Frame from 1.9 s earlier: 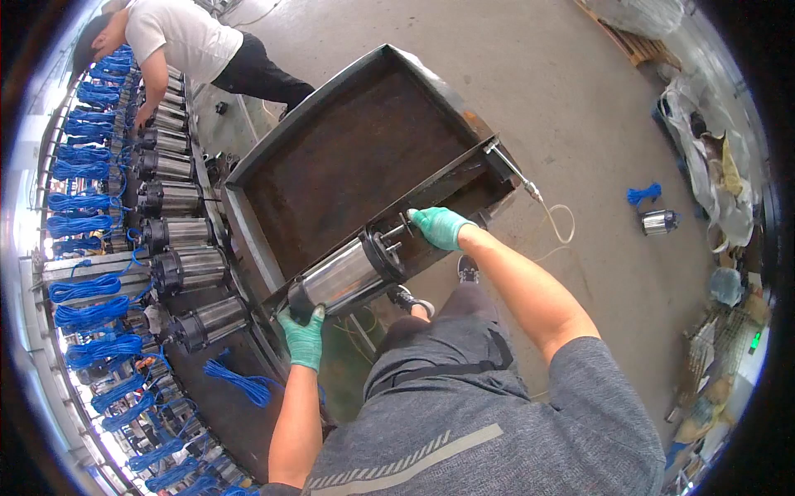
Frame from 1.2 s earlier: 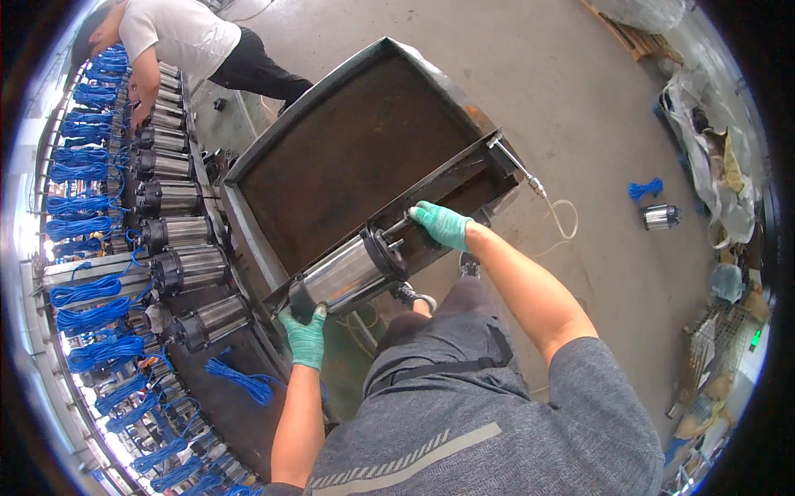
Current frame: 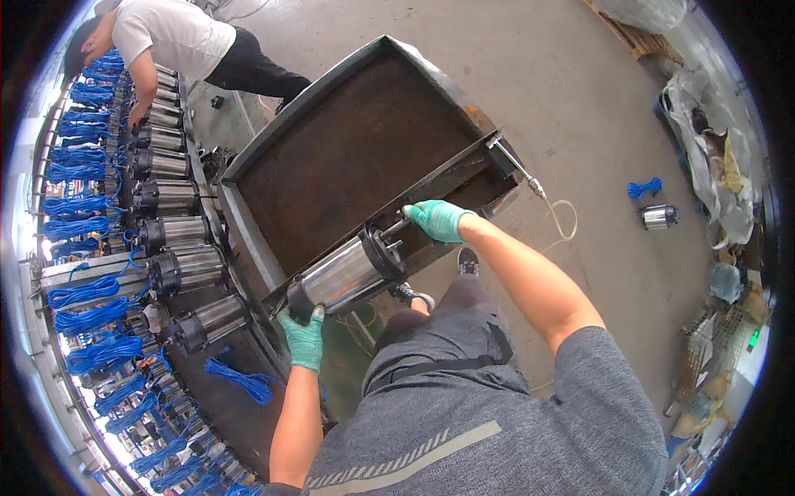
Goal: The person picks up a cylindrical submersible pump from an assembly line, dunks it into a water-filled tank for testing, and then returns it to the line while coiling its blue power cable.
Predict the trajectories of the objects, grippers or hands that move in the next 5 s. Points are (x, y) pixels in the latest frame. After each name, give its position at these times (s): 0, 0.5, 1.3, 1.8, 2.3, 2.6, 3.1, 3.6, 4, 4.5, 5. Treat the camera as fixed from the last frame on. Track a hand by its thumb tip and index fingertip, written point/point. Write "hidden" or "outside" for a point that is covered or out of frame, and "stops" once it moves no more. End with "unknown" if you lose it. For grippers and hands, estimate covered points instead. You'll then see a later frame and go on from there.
air inflator chuck with hose: (519, 167) (519, 167) (519, 167) (519, 167) (519, 167) (519, 167) (519, 167) (519, 167) (514, 159) (496, 218) (446, 234)
right hand: (406, 215)/(413, 214) (405, 209)/(403, 207) (425, 229)/(399, 216) (396, 215)/(399, 210) (396, 209)/(404, 214) (417, 238)/(399, 216) (390, 213)/(406, 223) (396, 203)/(409, 217) (513, 165)/(534, 152) (459, 188)/(463, 187) (432, 200)/(427, 206)

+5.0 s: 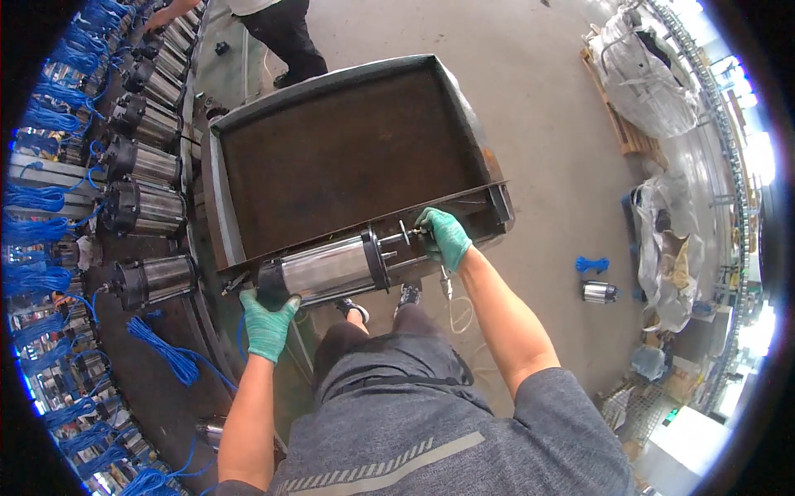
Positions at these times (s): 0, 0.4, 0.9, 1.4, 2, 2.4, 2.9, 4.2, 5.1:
steel cylindrical submersible pump with blue cable: (323, 270) (323, 270) (323, 269) (323, 270) (342, 264) stops
air inflator chuck with hose: (437, 257) (437, 257) (437, 258) (508, 225) (517, 215) (505, 220) stops
straight metal valve tube: (235, 283) (235, 283) (235, 283) (235, 283) (235, 283) (245, 278) (244, 292) (252, 293) (257, 290)
left hand: (296, 300)/(263, 286) (297, 301)/(264, 289) (295, 300)/(262, 286) (299, 298)/(263, 284) (314, 293)/(277, 278) (238, 286)/(238, 273) (237, 291)/(242, 286) (253, 299)/(251, 273) (256, 298)/(253, 271)
right hand: (426, 221)/(422, 226) (423, 217)/(421, 225) (422, 218)/(420, 225) (501, 204)/(502, 195) (510, 184)/(527, 181) (408, 211)/(413, 202) (371, 236)/(373, 227) stops

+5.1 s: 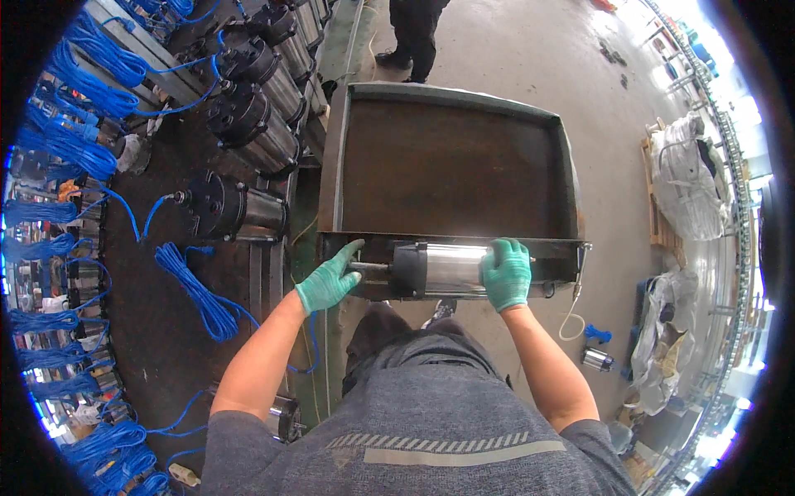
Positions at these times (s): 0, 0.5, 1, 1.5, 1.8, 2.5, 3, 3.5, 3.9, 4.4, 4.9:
left hand: (360, 273)/(364, 244) (365, 279)/(369, 253) (365, 277)/(369, 251) (368, 279)/(367, 263) (363, 275)/(368, 257) (367, 253)/(364, 274) (358, 277)/(343, 269) (354, 278)/(354, 262) (354, 249)/(349, 262) (362, 285)/(344, 276) (360, 275)/(356, 268)

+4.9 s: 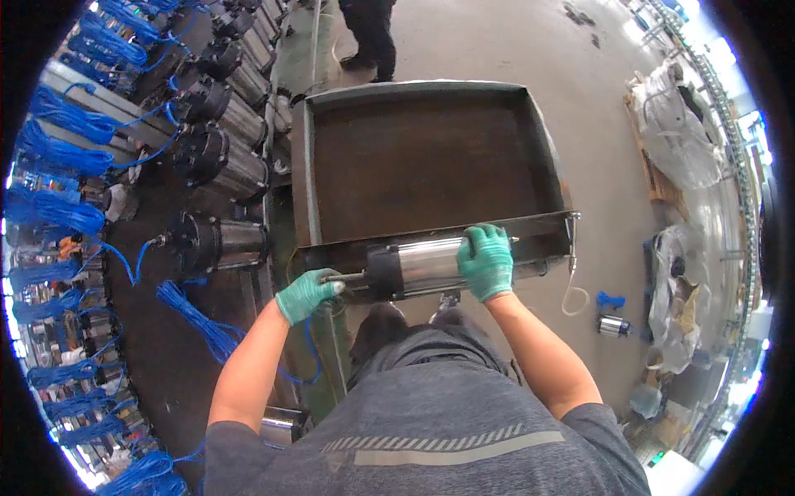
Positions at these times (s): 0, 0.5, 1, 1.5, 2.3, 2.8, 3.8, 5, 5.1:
air inflator chuck with hose: (573, 243) (573, 243) (573, 243) (573, 243) (571, 242) (481, 291) (321, 301) stops
left hand: (343, 284)/(341, 277) (331, 291)/(318, 283) (330, 269)/(343, 274) (334, 294)/(323, 283) (309, 294)/(295, 277) (486, 306)/(445, 255) (308, 268)/(316, 279) stops
right hand: (467, 242)/(470, 232) (464, 240)/(467, 236) (461, 241)/(464, 233) (458, 242)/(463, 235) (569, 255)/(573, 259) (470, 311)/(471, 296) (454, 260)/(456, 236) (447, 261)/(453, 237) (443, 260)/(452, 238)

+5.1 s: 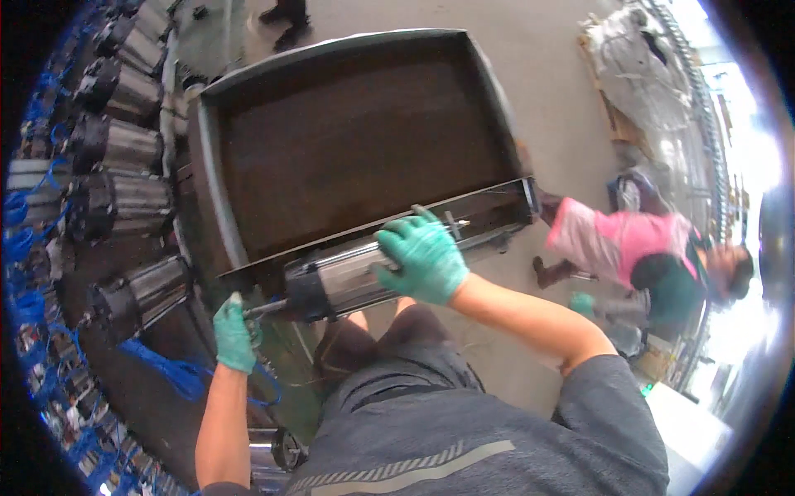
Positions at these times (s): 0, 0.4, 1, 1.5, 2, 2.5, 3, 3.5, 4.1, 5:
steel cylindrical submersible pump with blue cable: (352, 278) (352, 279) (363, 275) (363, 275) (363, 275) (363, 275) (363, 275) (363, 275) (358, 279) (345, 173)
T-shaped valve fitting with brass tip: (453, 226) (449, 227) (452, 228) (452, 228) (452, 228) (452, 228) (452, 228) (452, 228) (460, 227) (419, 141)
air inflator chuck with hose: (255, 335) (244, 345) (558, 236) (538, 208) stops
straight metal valve tube: (267, 309) (265, 310) (266, 310) (266, 310) (266, 310) (266, 310) (266, 310) (266, 310) (258, 319) (274, 197)
thin metal hook: hidden hidden hidden hidden (498, 263) (500, 196) (493, 203) (465, 255) (484, 220) (433, 133)
left hand: (236, 293)/(243, 307) (181, 312)/(200, 311) (461, 280)/(459, 266) (231, 361)/(219, 354) (241, 340)/(230, 335) (246, 342)/(253, 345) (281, 329)/(284, 329) (276, 330)/(282, 336) (238, 334)/(248, 347) (268, 203)/(268, 210)
right hand: (377, 266)/(384, 237) (380, 278)/(380, 248) (551, 256)/(552, 250) (517, 238)/(525, 229) (518, 252)/(525, 246) (542, 191)/(549, 180) (518, 209)/(521, 197) (491, 245)/(483, 246) (512, 197)/(487, 186) (451, 115)/(437, 105)

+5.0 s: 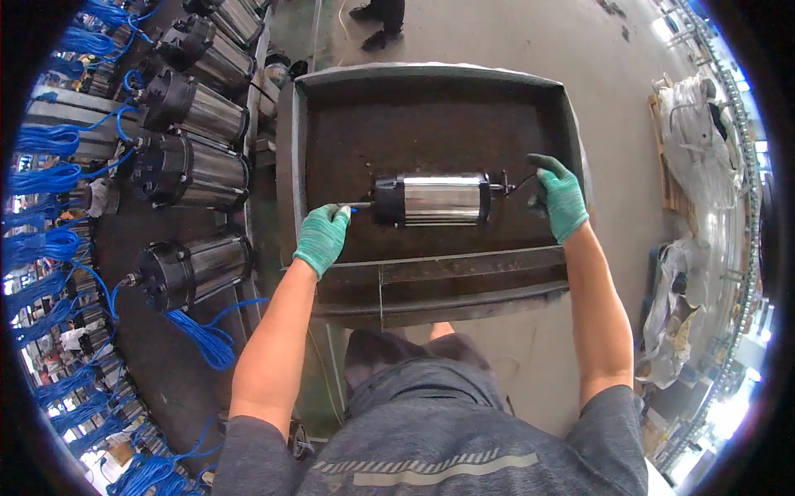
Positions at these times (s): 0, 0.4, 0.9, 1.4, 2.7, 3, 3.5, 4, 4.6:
straight metal valve tube: (355, 205) (353, 211) (364, 221) (360, 214) stops
thin metal hook: (522, 184) (510, 187) (514, 203) (512, 198) stops
left hand: (347, 208)/(343, 214) (348, 226)/(338, 233) (349, 226)/(338, 236) (343, 225)/(333, 236) stops
right hand: (542, 170)/(530, 157) (523, 181)/(514, 170) (528, 210)/(526, 190) (525, 207)/(523, 191) stops

